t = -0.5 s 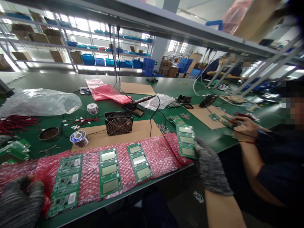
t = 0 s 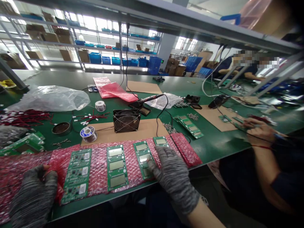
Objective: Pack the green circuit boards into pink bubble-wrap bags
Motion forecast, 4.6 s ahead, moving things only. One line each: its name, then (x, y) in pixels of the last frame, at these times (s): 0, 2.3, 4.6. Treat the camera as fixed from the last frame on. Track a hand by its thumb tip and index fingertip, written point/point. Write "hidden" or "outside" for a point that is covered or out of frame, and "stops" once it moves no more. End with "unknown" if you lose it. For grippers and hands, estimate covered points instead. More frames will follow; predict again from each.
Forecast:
green circuit board with three displays: (144, 160) (162, 151) hidden
green circuit board with three displays: (116, 167) (116, 167) (158, 147)
right hand: (154, 160)/(158, 146) (155, 158)/(154, 150) (153, 149)/(156, 147)

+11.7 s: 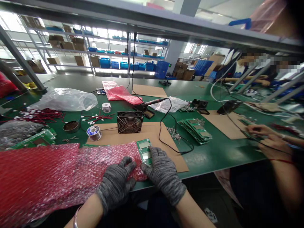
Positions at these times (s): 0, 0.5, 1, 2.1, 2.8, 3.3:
long pink bubble wrap: (74, 172) (71, 176) (75, 175) (85, 168) (79, 172) (79, 171)
green circuit board with three displays: (146, 154) (142, 151) (143, 154) (199, 127) stops
left hand: (130, 178)/(132, 165) (124, 162)/(124, 154) (126, 157)/(125, 153) (122, 167)/(123, 156) (111, 179)/(117, 171) (102, 181)/(112, 174)
right hand: (144, 162)/(150, 148) (145, 161)/(141, 145) (156, 168)/(153, 163) (171, 139)/(170, 132) (162, 145)/(157, 143) (152, 157)/(152, 153)

